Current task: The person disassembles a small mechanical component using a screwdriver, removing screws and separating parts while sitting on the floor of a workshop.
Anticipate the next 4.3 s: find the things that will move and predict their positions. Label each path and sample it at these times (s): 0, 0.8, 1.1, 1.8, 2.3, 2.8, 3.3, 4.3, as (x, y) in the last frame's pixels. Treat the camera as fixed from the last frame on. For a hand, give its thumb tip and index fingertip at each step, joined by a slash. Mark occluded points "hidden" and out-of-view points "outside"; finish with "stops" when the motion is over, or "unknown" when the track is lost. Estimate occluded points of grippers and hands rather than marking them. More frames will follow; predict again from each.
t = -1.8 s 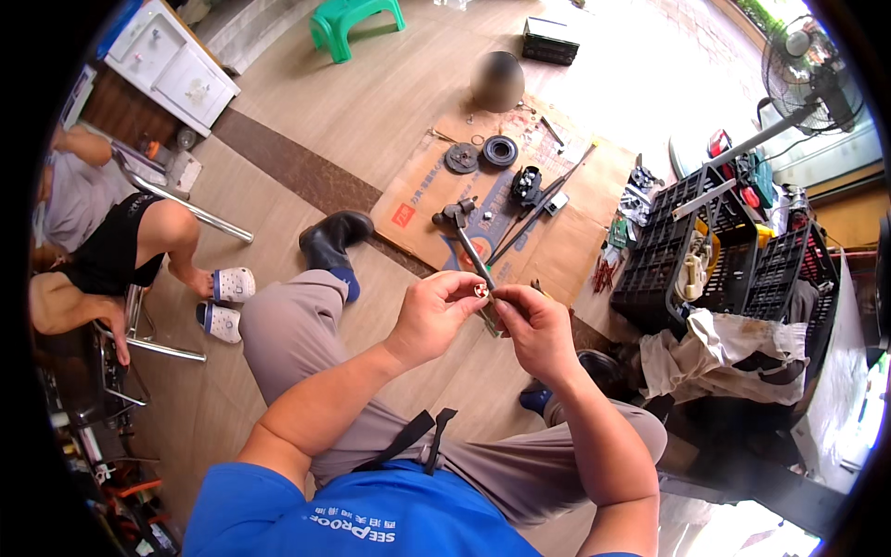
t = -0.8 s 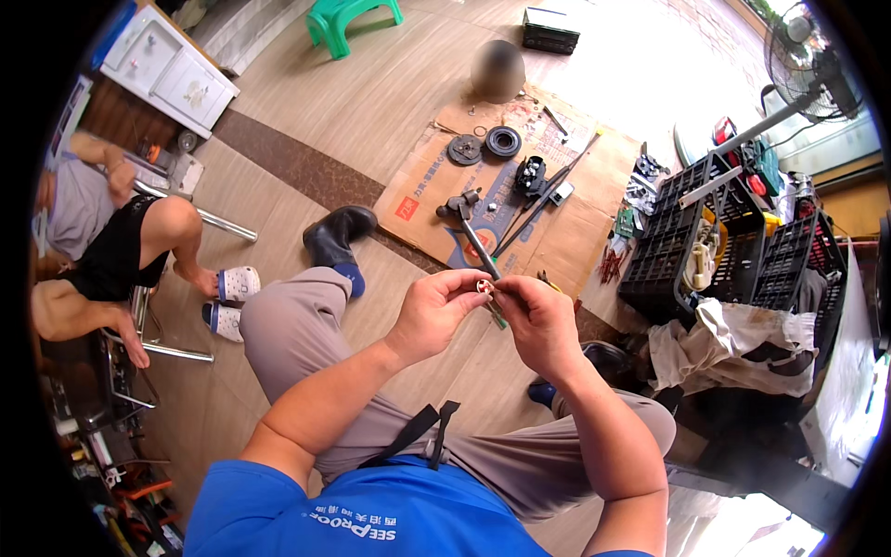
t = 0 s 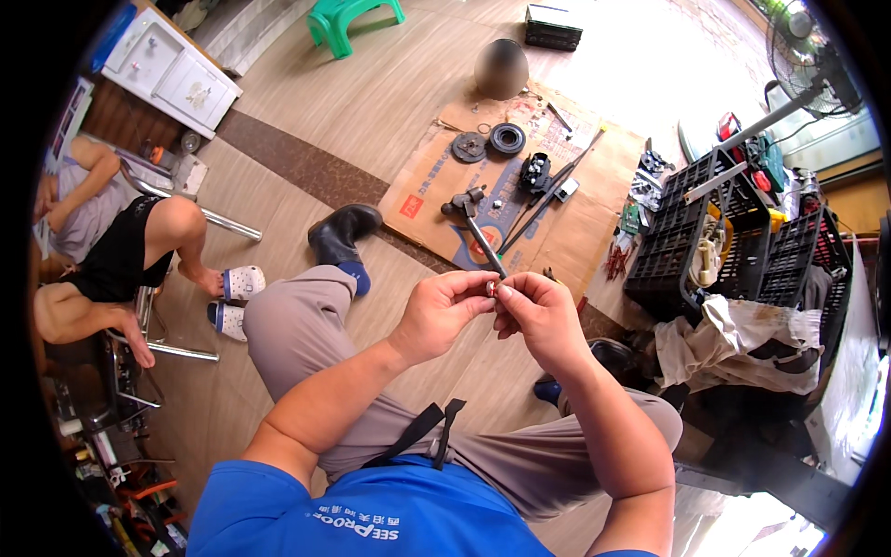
right hand: (501, 285)/(496, 294) (500, 286)/(491, 295) (506, 284)/(496, 295) (503, 287)/(495, 296) (502, 300)/(503, 297) (500, 306)/(503, 301) (497, 302)/(497, 304) (496, 292)/(491, 297)

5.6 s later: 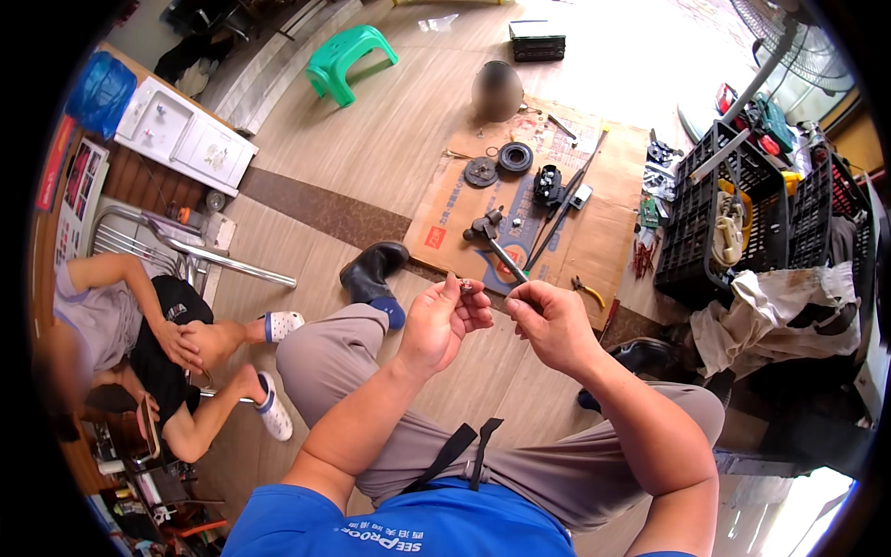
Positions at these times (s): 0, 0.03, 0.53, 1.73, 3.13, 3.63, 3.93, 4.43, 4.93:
small round metal component: (465, 284) (465, 283) (463, 285) (429, 288) (424, 269) (460, 267) (476, 278) (452, 282) (456, 286)
yellow-handled cutting pliers: (585, 288) (585, 288) (585, 288) (585, 288) (492, 242) (490, 286) (503, 319) (516, 296) (497, 292)
left hand: (445, 277)/(476, 288) (445, 276)/(476, 288) (442, 277)/(473, 286) (419, 287)/(439, 274) (401, 265)/(439, 261) (437, 262)/(473, 269) (456, 268)/(490, 273) (431, 278)/(467, 282) (436, 281)/(473, 280)
right hand: (510, 304)/(511, 305) (510, 304)/(512, 304) (527, 291)/(531, 288) (598, 310)/(605, 308) (516, 249)/(514, 237) (492, 263)/(461, 260) (506, 279)/(455, 279) (510, 313)/(505, 264) (517, 325)/(505, 276)

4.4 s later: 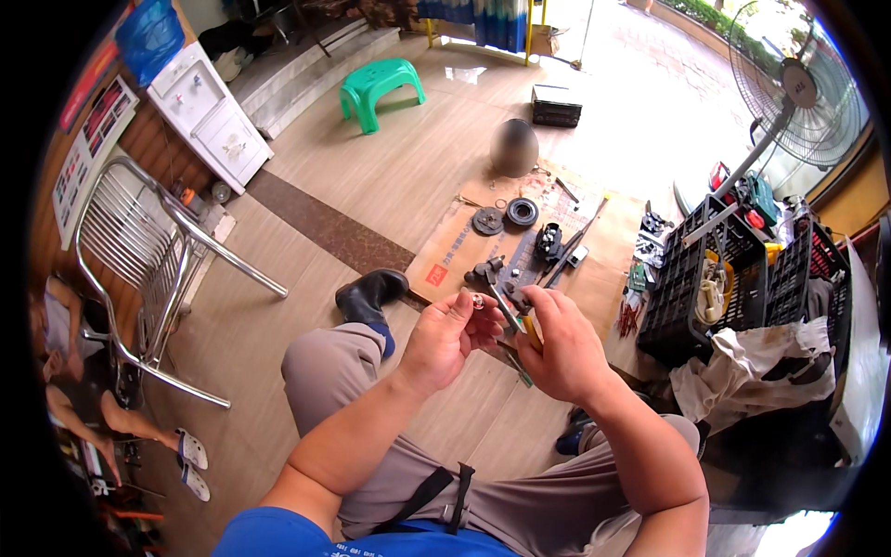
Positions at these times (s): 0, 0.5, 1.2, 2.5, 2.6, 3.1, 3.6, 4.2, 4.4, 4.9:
small round metal component: (477, 301) (483, 304) (480, 306) (445, 316) (443, 314) (423, 300) (424, 300) (407, 284) (416, 284) (423, 276)
yellow-handled cutting pliers: (529, 324) (512, 320) (508, 322) (475, 346) (473, 346) (459, 333) (458, 337) (479, 321) (519, 289) (478, 316)
left hand: (459, 293)/(490, 304) (467, 295)/(496, 302) (467, 298)/(493, 304) (448, 328)/(455, 307) (446, 320)/(456, 302) (419, 312)/(435, 296) (416, 306)/(435, 298) (394, 281)/(422, 282) (393, 296)/(431, 286) (390, 278)/(435, 281)
right hand: (526, 336)/(529, 290) (529, 349)/(525, 302) (523, 348)/(519, 306) (473, 368)/(476, 321) (470, 376)/(472, 326) (465, 354)/(472, 316) (458, 368)/(468, 318) (469, 353)/(484, 307) (504, 321)/(517, 280) (490, 345)/(490, 297)

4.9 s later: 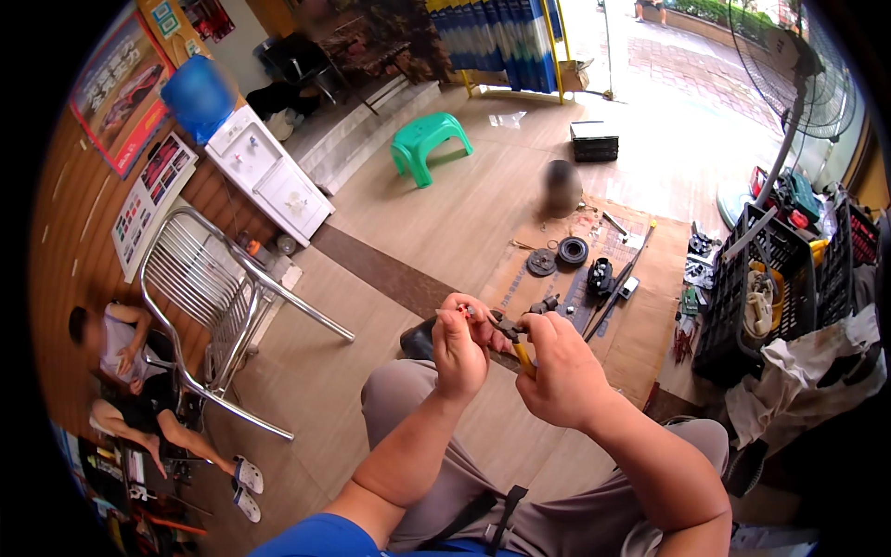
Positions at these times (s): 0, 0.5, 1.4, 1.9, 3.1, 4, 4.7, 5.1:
small round metal component: (465, 311) (477, 315) (503, 314) (516, 321) (535, 343) (539, 338) (510, 310) (501, 301)
yellow-handled cutting pliers: (517, 344) (512, 342) (547, 319) (584, 346) (568, 365) (576, 343) (573, 340) (567, 322)
left hand: (436, 312)/(477, 314) (453, 320)/(488, 316) (478, 302)/(509, 320) (524, 328)/(523, 315) (536, 347)/(537, 329) (540, 344)/(542, 333) (496, 306)/(523, 306) (485, 298)/(513, 295)
right hand: (529, 370)/(526, 327) (529, 368)/(529, 331) (536, 336)/(556, 324) (570, 300)/(570, 315) (543, 347)/(545, 341) (565, 329)/(563, 332) (589, 301)/(569, 305) (558, 326)/(552, 304)

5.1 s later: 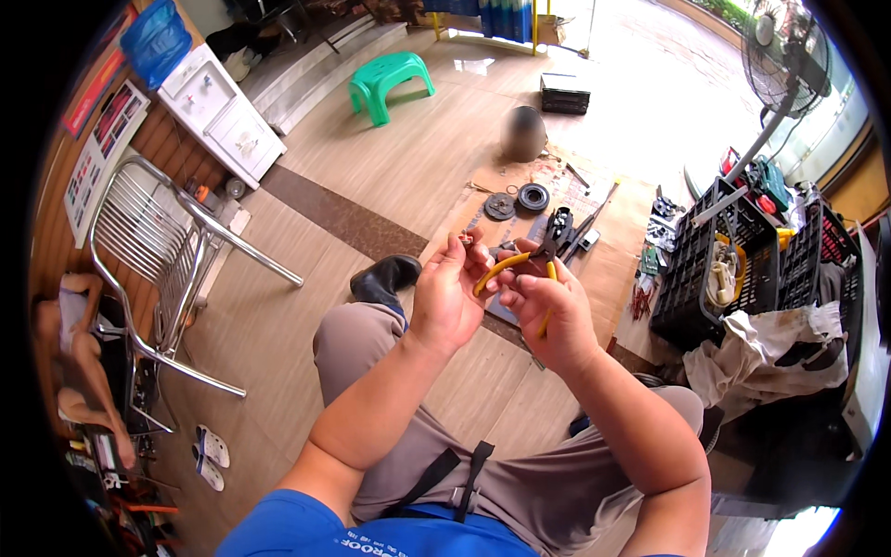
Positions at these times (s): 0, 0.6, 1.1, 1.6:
small round metal component: (466, 240) (478, 255) (493, 263) (496, 267)
left hand: (449, 235)/(479, 234) (460, 243)/(490, 255) (475, 251)/(499, 265) (480, 254)/(505, 270)
right hand: (530, 268)/(523, 244) (536, 292)/(539, 274) (540, 292)/(543, 277) (537, 292)/(546, 281)

